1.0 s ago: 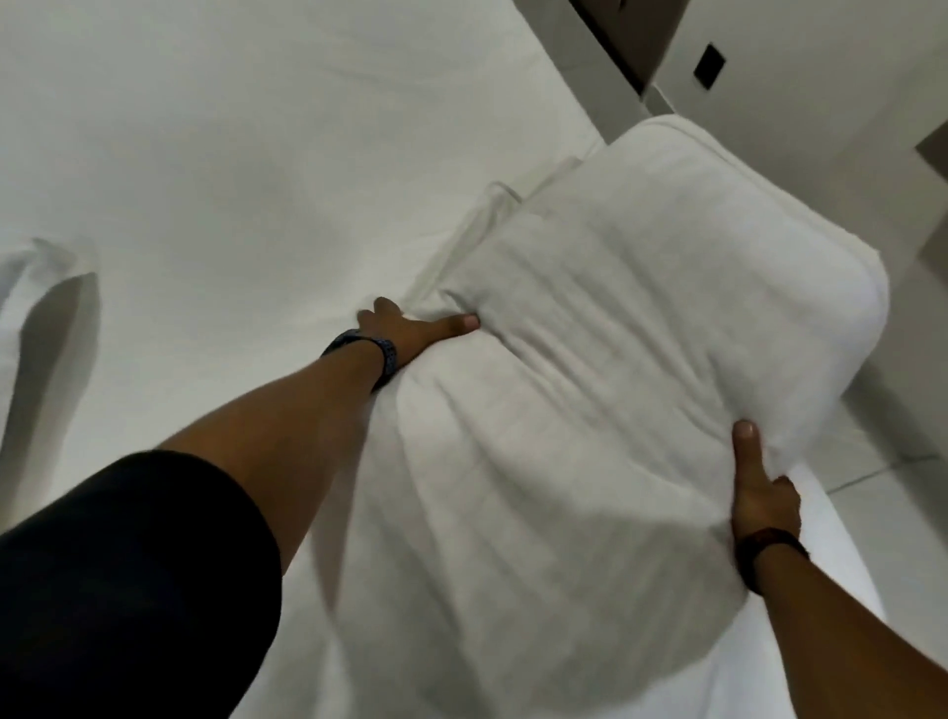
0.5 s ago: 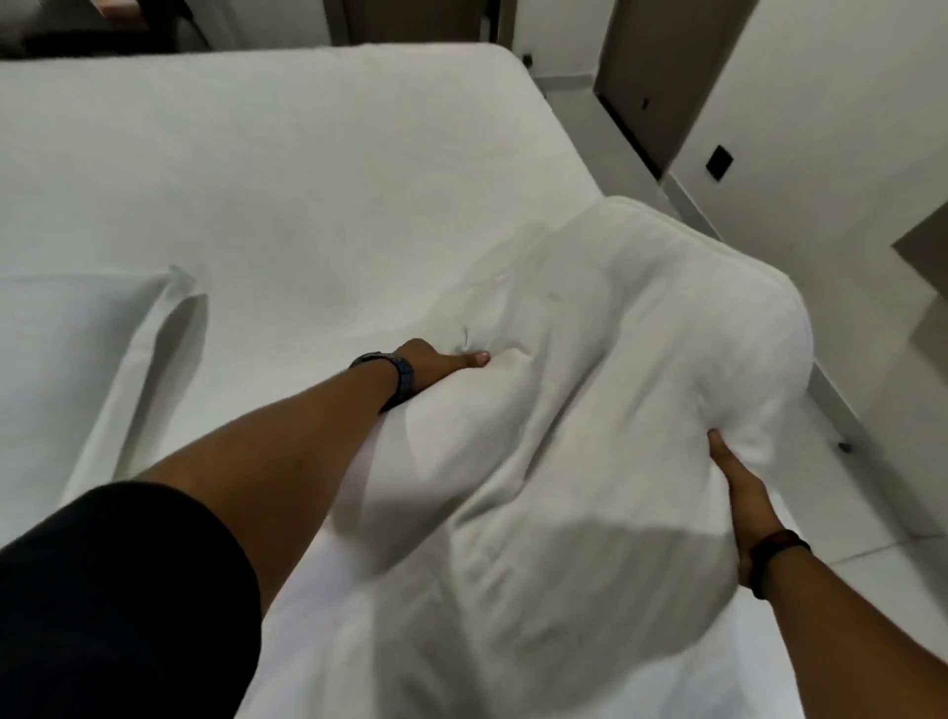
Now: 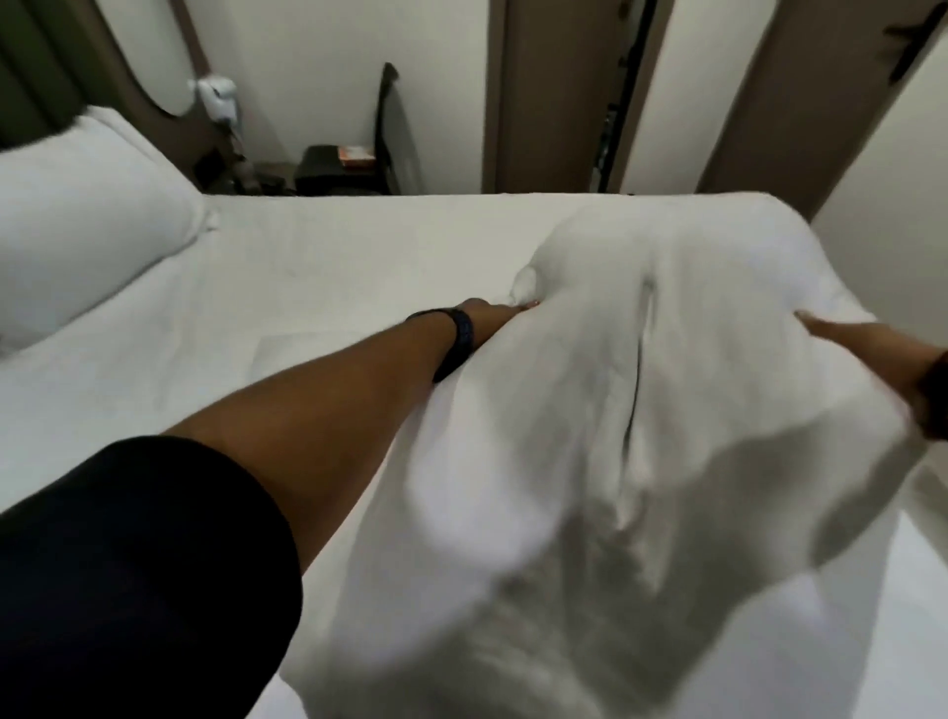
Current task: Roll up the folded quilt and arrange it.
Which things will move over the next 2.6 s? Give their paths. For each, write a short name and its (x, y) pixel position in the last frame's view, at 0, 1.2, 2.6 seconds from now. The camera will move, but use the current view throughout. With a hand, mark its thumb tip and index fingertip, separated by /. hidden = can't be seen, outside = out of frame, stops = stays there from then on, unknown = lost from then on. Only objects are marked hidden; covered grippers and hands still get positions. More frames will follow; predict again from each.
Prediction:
folded white quilt: (637, 437) outside outside
white pillow: (296, 353) (296, 353) (361, 446)
left hand: (539, 303)/(507, 312) outside (129, 336)/(137, 383)
right hand: (803, 311)/(779, 329) outside/(47, 427) (276, 336)/(339, 363)

